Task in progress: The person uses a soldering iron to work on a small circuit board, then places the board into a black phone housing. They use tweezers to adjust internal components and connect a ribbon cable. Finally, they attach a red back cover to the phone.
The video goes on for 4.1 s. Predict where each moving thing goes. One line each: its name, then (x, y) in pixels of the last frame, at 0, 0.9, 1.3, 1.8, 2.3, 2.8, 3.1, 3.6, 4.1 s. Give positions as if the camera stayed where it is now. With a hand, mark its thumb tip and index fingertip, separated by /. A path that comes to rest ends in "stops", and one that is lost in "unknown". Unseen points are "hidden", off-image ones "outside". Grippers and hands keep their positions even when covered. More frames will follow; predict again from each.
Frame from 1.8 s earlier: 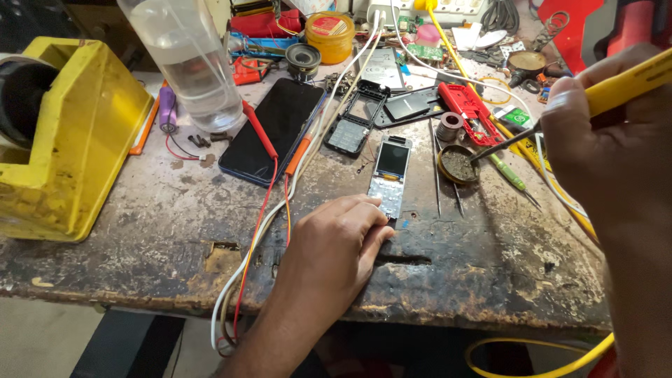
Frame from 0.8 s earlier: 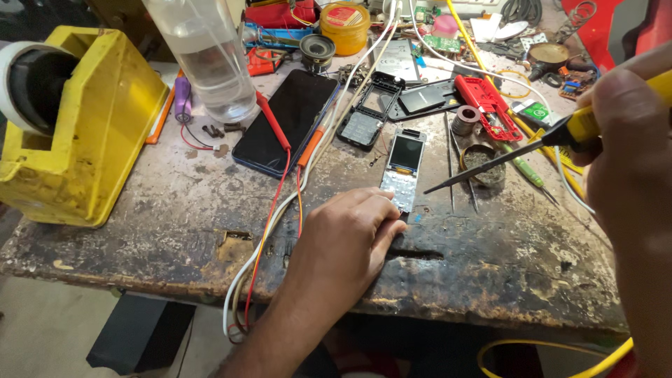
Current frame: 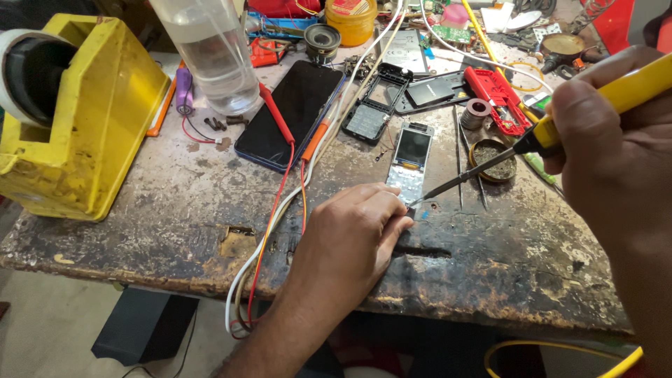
yellow soldering iron: (548, 132) (541, 131) (536, 124) (554, 112) (553, 120) (605, 91) (608, 88) (628, 76) (631, 75)
phone circuit board with screen: (408, 167) (409, 167) (408, 167) (407, 166) (401, 164) (402, 164) (396, 176) (426, 171) (426, 208)
black phone front housing: (376, 104) (376, 104) (376, 104) (376, 104) (376, 104) (376, 104) (377, 110) (394, 130) (391, 135)
left hand: (408, 223)/(399, 215) (408, 224)/(396, 217) (409, 223)/(396, 212) (408, 224)/(397, 214) (397, 216)/(387, 206) (410, 197)/(378, 158) (394, 198)/(368, 154) (405, 196)/(369, 158) (406, 229)/(389, 187)
right hand: (570, 84)/(571, 97) (558, 86)/(558, 108) (545, 82)/(547, 95) (581, 67)/(575, 83) (580, 70)/(573, 84) (643, 56)/(615, 89) (648, 62)/(615, 94) (671, 65)/(632, 93) (670, 60)/(632, 89)

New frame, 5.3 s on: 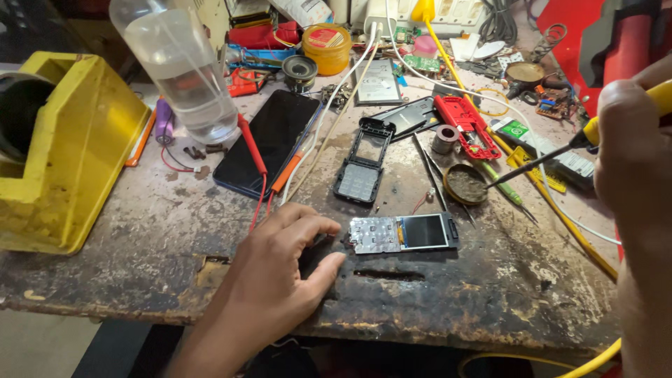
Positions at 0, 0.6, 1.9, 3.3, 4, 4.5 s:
yellow soldering iron: (593, 131) (592, 131) (515, 177) (513, 173) (521, 171) (514, 176)
left hand: (340, 261)/(332, 234) (347, 252)/(344, 231) (356, 243)/(350, 240) (358, 240)/(349, 239) (357, 242)/(349, 241) (356, 245)/(349, 243)
right hand: (622, 105)/(612, 122) (587, 113)/(587, 131) (527, 144)/(533, 159) (525, 145)/(530, 156) (531, 141)/(529, 151) (528, 140)/(533, 158)

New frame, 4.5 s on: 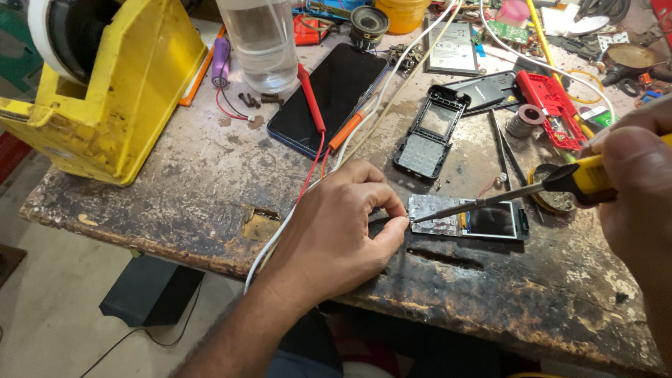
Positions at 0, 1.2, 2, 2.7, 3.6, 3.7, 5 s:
yellow soldering iron: (588, 176) (583, 177) (584, 177) outside outside outside outside
phone circuit board with screen: (464, 218) (464, 218) (464, 218) (455, 218) (458, 222) (457, 223) (421, 209)
left hand: (400, 224)/(393, 221) (403, 221)/(393, 218) (401, 220)/(393, 218) (395, 222)/(386, 218) (401, 228)/(387, 223) (401, 230)/(388, 224) (369, 201)/(354, 203)
right hand: (619, 138)/(613, 160) (609, 140)/(611, 156) (598, 152)/(611, 170) outside unknown

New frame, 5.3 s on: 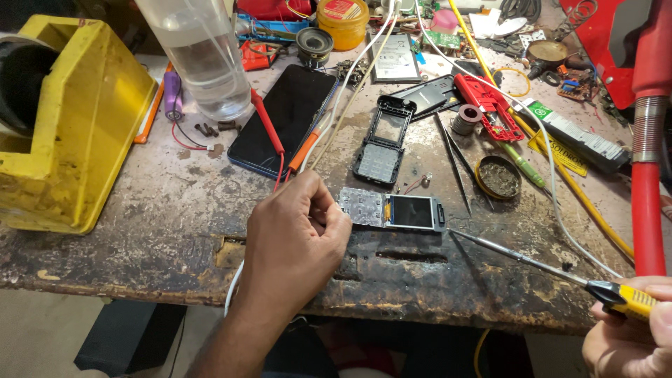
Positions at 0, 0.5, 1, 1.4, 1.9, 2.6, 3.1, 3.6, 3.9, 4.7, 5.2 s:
yellow soldering iron: (632, 301) (635, 278) (659, 267) (649, 309) (652, 313) (542, 312) (538, 308) stops
phone circuit board with screen: (390, 211) (391, 211) (405, 212) (408, 212) (409, 215) (423, 213) stops
left hand: (337, 211)/(324, 215) (340, 209)/(328, 213) (349, 214)/(337, 219) (353, 214)/(344, 216) (355, 223)/(342, 225) (368, 230)/(360, 228) stops
right hand: (664, 313)/(636, 310) (670, 294)/(634, 298) (662, 291)/(643, 295) (644, 305)/(627, 303) (645, 313)/(632, 305) (562, 324)/(571, 308) (554, 319)/(562, 300) (558, 322)/(560, 300) (561, 325)/(559, 299) (566, 323)/(558, 299) (561, 320)/(552, 298)

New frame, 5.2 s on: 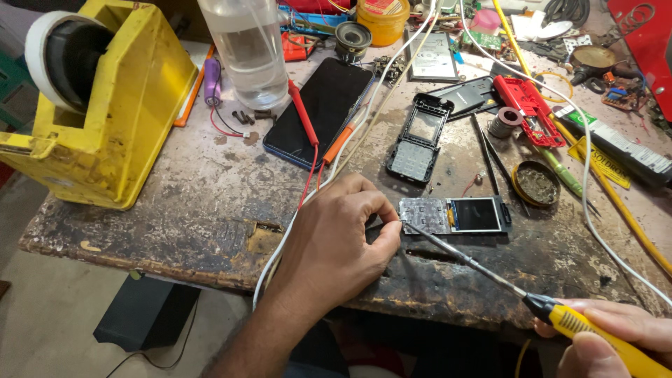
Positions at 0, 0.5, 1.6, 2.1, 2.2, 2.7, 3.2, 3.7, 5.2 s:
yellow soldering iron: (563, 319) (557, 319) (558, 318) outside outside outside outside (666, 2) (670, 18)
phone circuit board with screen: (452, 215) (453, 217) (452, 217) (448, 219) (445, 220) (437, 220) (437, 221) (442, 218) (490, 127)
left hand: (393, 224)/(385, 226) (392, 225)/(384, 226) (394, 224)/(386, 223) (393, 224)/(387, 224) (393, 226)/(385, 225) (383, 227)/(379, 215) (381, 228)/(377, 218) (385, 221)/(381, 215) (428, 113)/(424, 127)
right hand: (584, 337)/(574, 313) (583, 339)/(579, 315) (586, 334)/(578, 315) (665, 293)/(638, 277) outside outside outside (624, 23)/(636, 32) (472, 151)/(501, 109)

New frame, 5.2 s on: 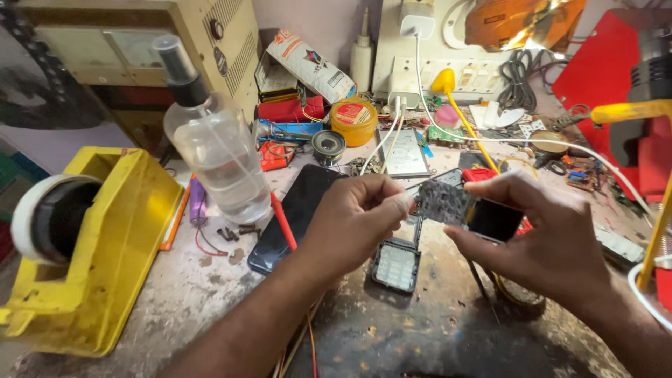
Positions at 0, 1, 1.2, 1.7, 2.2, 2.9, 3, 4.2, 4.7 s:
phone circuit board with screen: (469, 211) (479, 226) (465, 237) (434, 229) (449, 259) (462, 274) (461, 273) (460, 257) (478, 237)
left hand: (408, 202)/(406, 213) (430, 214)/(418, 220) (446, 244)/(446, 204) (423, 239)/(425, 216) (461, 281)/(472, 246) (473, 306)/(481, 271) (470, 305)/(478, 269) (459, 259)/(479, 242) (428, 216)/(416, 208)
right hand: (456, 234)/(476, 192) (461, 251)/(477, 202) (457, 265)/(464, 214) (470, 253)/(470, 191) (496, 206)/(507, 138) (538, 162)/(553, 167) (529, 164)/(547, 149) (498, 259)/(441, 232) (505, 244)/(458, 212)

